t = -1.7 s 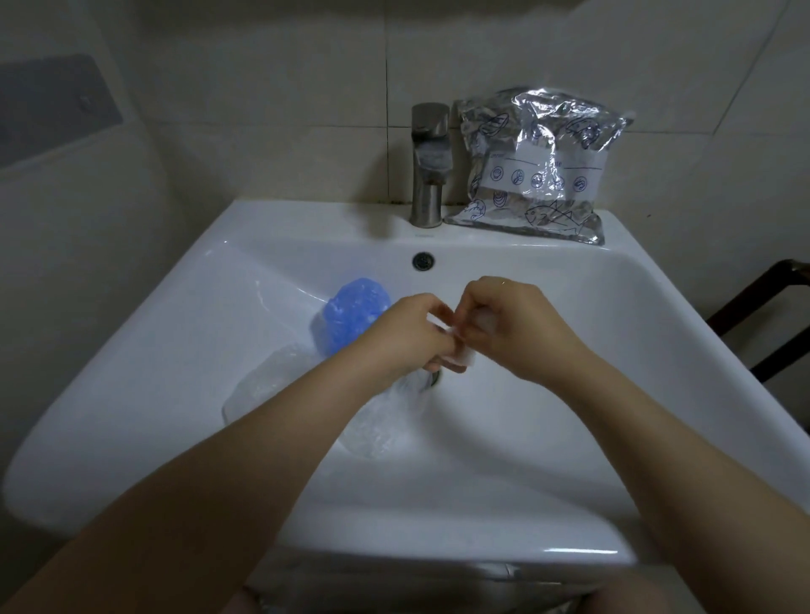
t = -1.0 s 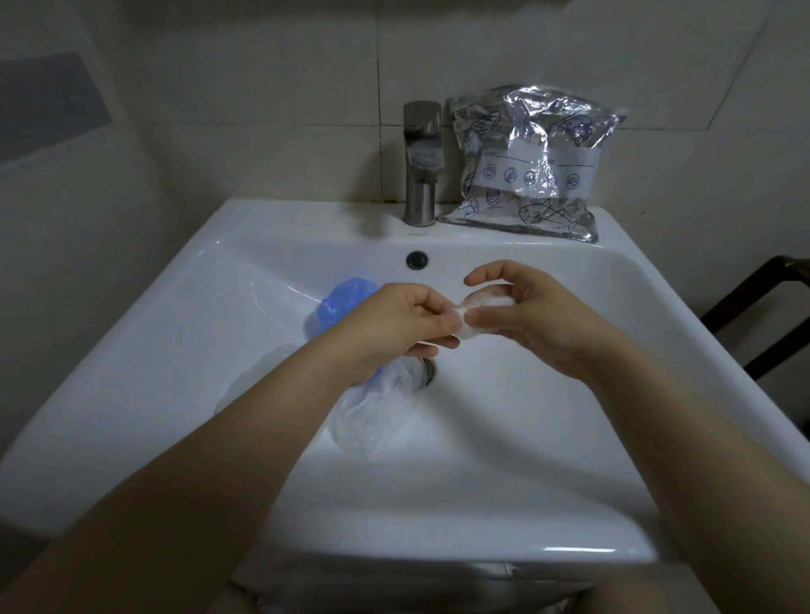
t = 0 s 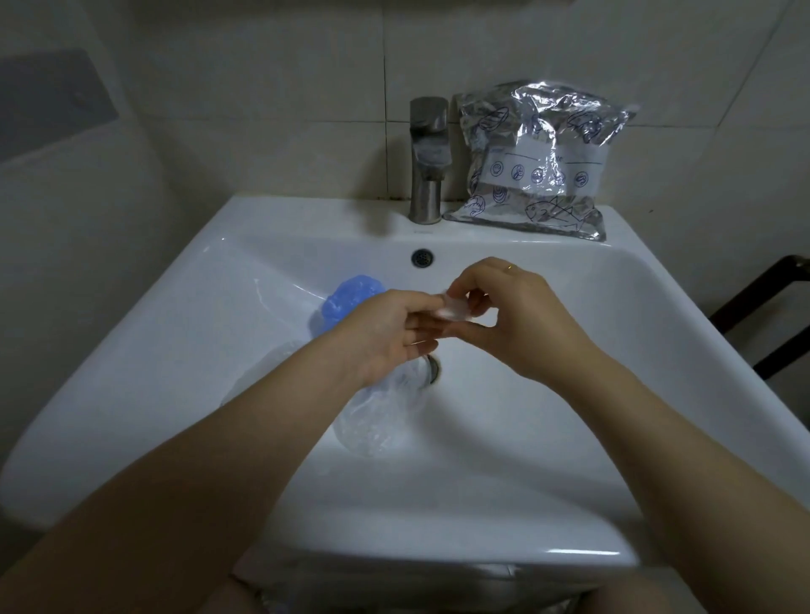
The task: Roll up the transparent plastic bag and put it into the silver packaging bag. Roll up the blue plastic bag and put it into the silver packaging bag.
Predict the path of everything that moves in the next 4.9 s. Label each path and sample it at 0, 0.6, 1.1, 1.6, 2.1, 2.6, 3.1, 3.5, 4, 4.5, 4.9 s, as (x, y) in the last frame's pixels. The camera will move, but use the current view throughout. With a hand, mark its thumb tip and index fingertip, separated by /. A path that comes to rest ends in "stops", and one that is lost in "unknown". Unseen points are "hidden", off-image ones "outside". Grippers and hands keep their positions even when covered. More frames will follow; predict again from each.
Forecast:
small rolled transparent plastic bag: (453, 309) (466, 286) (497, 281) (540, 136) (564, 53) hidden hidden hidden hidden hidden hidden
blue plastic bag: (352, 304) (352, 304) (352, 304) (352, 304) (352, 304) (352, 304) (352, 304) (352, 304) (364, 307) (486, 308) (448, 328)
silver packaging bag: (538, 162) (538, 162) (538, 162) (538, 162) (531, 184) (541, 193) (532, 176) stops
left hand: (448, 303)/(465, 308) (471, 297)/(469, 296) (516, 279)/(511, 274) (521, 121)/(539, 111) (523, 134)/(515, 87) (539, 108)/(530, 107) (507, 94)/(514, 71) (454, 134)/(459, 140) (391, 224)/(401, 231) (450, 274)/(451, 279) (438, 267)/(447, 271)
right hand: (442, 325)/(452, 299) (470, 278)/(484, 278) (511, 271)/(500, 252) (535, 157)/(537, 141) (564, 49)/(563, 51) (549, 118)/(536, 132) (574, 67)/(558, 69) (414, 326)/(407, 338) (391, 312)/(389, 312) (498, 235)/(506, 231) (461, 299)/(455, 294)

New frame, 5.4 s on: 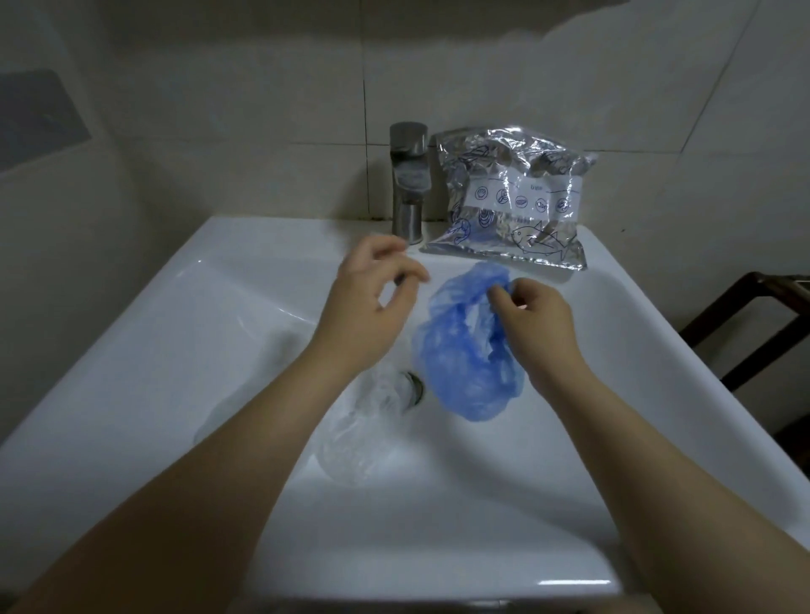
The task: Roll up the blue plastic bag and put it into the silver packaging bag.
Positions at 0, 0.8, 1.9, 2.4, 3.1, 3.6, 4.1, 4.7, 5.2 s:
blue plastic bag: (468, 346) (453, 355) (452, 313) (451, 315) (451, 295) (522, 236) (443, 216) (457, 235) (457, 248)
left hand: (417, 275)/(425, 271) (403, 320)/(404, 318) (385, 292)/(398, 275) (379, 277)/(405, 275) (353, 248)/(378, 237) (384, 257)/(406, 266) (398, 265)/(421, 269) (405, 266)/(419, 253) (401, 311)/(416, 294)
right hand: (493, 286)/(501, 314) (459, 326)/(467, 307) (521, 301)/(505, 301) (524, 284)/(512, 279) (541, 246)/(495, 243) (540, 244)/(526, 222) (415, 322)/(410, 289) (459, 299)/(458, 293) (474, 315)/(456, 310)

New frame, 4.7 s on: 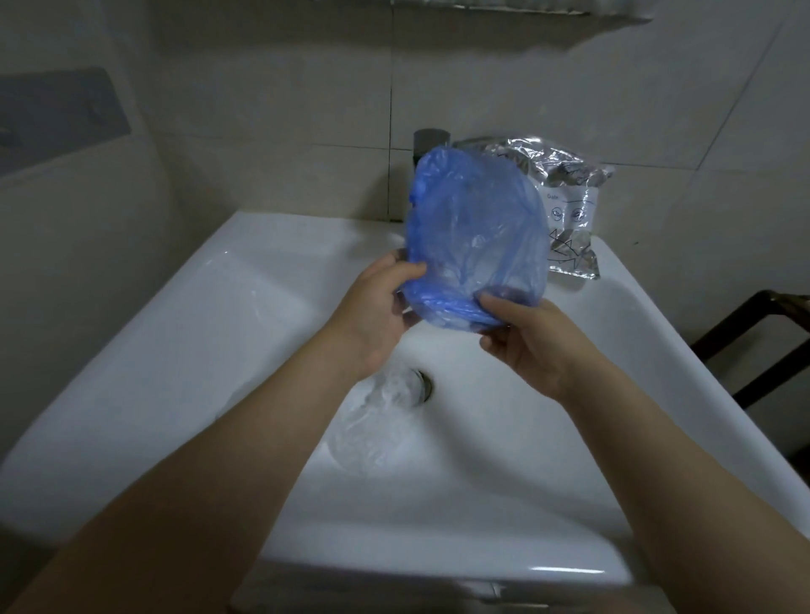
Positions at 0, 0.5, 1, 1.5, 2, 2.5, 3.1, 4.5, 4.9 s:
blue plastic bag: (476, 238) (475, 251) (479, 227) (485, 238) (483, 242) (486, 287) (466, 340) (482, 343) (473, 330)
left hand: (425, 264)/(439, 253) (418, 307)/(433, 292) (427, 276)/(444, 264) (443, 283)/(447, 283) (425, 296)/(444, 300) (407, 320)/(443, 324) (434, 296)/(434, 278) (433, 298)/(446, 292) (438, 309)/(448, 281)
right hand: (475, 299)/(474, 293) (488, 315)/(471, 310) (527, 287)/(490, 284) (503, 294)/(503, 286) (507, 300)/(488, 284) (525, 339)/(530, 324) (505, 295)/(506, 284) (518, 293)/(521, 298) (506, 314)/(503, 299)

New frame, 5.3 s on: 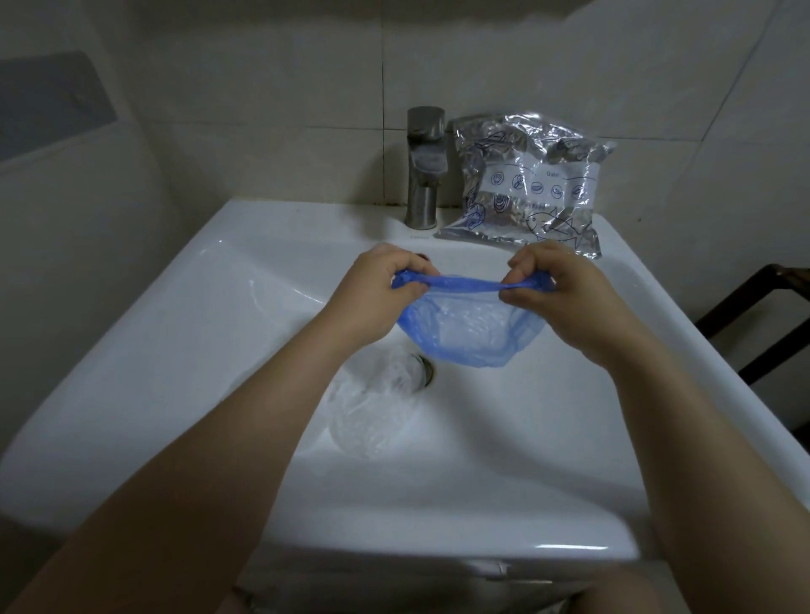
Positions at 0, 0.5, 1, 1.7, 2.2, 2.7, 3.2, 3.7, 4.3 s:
blue plastic bag: (471, 317) (476, 304) (467, 333) (479, 300) (480, 284) (492, 295) (482, 299) (480, 300) (482, 306)
left hand: (422, 275)/(438, 268) (409, 275)/(430, 277) (451, 297)/(436, 318) (440, 277)/(449, 261) (438, 248)/(445, 248) (424, 284)/(456, 284) (447, 301)/(452, 270) (435, 283)/(448, 272) (422, 292)/(457, 305)
right hand: (499, 293)/(508, 287) (523, 259)/(519, 261) (485, 318)/(499, 298) (510, 275)/(516, 275) (527, 244)/(527, 242) (543, 238)/(534, 253) (512, 288)/(514, 258) (506, 275)/(510, 274) (522, 262)/(512, 266)

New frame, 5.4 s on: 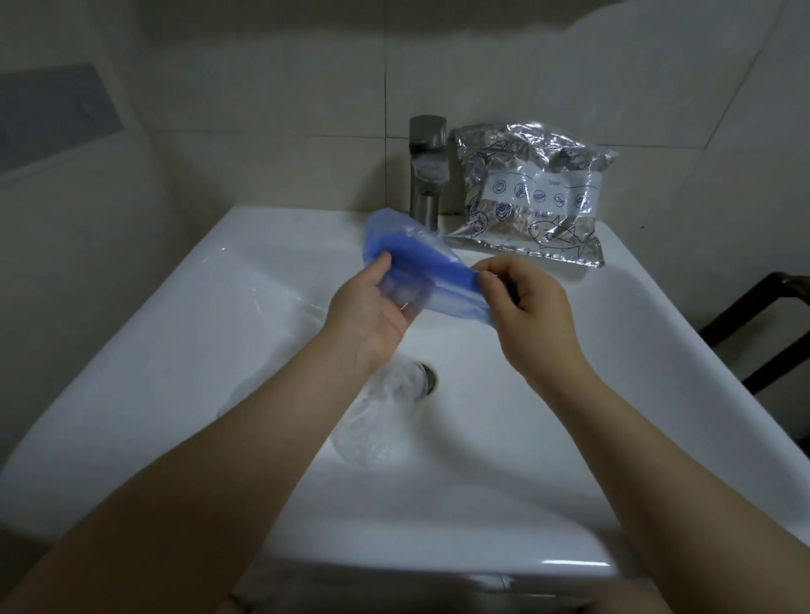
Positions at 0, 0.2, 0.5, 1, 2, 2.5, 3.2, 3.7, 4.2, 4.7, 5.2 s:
blue plastic bag: (433, 270) (441, 270) (455, 270) (465, 331) (472, 307) (471, 307) (487, 306) (481, 297) (475, 280) (460, 283) (434, 276)
left hand: (394, 255)/(408, 252) (404, 266)/(412, 258) (403, 274)/(419, 268) (462, 319)/(465, 294) (442, 311)/(439, 286) (439, 311)/(442, 284) (436, 291)/(461, 304) (443, 319)/(450, 288) (441, 300)/(457, 270) (418, 251)/(428, 252) (450, 285)/(463, 285)
right hand: (482, 273)/(469, 275) (493, 267)/(481, 271) (510, 261)/(500, 265) (490, 291)/(476, 293) (496, 313)/(501, 285) (498, 299)/(501, 290) (529, 283)/(522, 281) (501, 321)/(510, 289) (512, 275)/(510, 265) (499, 286)/(501, 291) (456, 296)/(457, 306)

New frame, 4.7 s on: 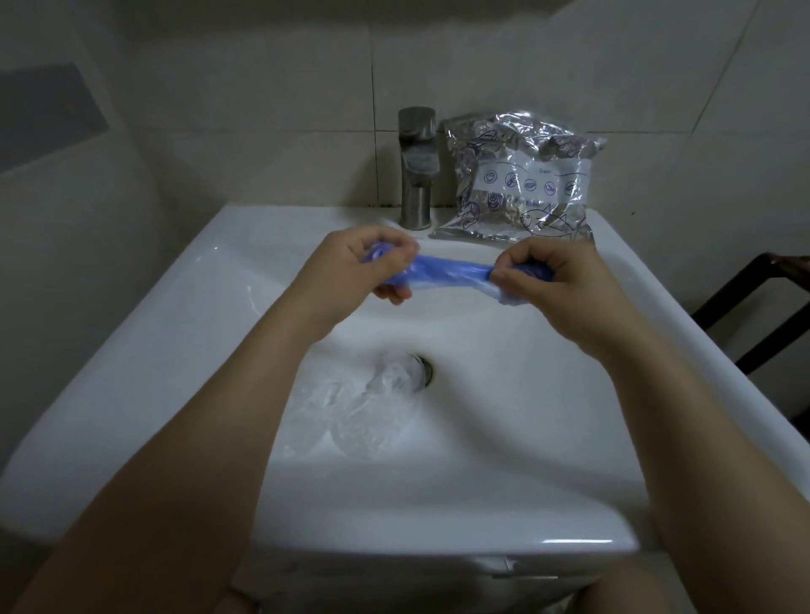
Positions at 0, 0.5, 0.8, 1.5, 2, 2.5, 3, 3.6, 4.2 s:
blue plastic bag: (453, 272) (427, 267) (413, 266) (405, 276) (421, 300) (418, 261) (443, 264) (435, 267) (442, 268)
left hand: (410, 242)/(421, 243) (444, 275)/(457, 275) (428, 276)/(432, 278) (390, 256)/(408, 269) (425, 287)/(436, 292) (431, 283)/(444, 273) (441, 295)/(459, 293) (433, 291)/(453, 287) (439, 295)/(449, 293)
right hand: (493, 274)/(494, 279) (450, 286)/(452, 295) (438, 295)/(445, 288) (440, 318)/(434, 313) (431, 319)/(423, 301) (440, 311)/(445, 313) (447, 306)/(462, 302) (442, 311)/(441, 299) (450, 303)/(452, 278)

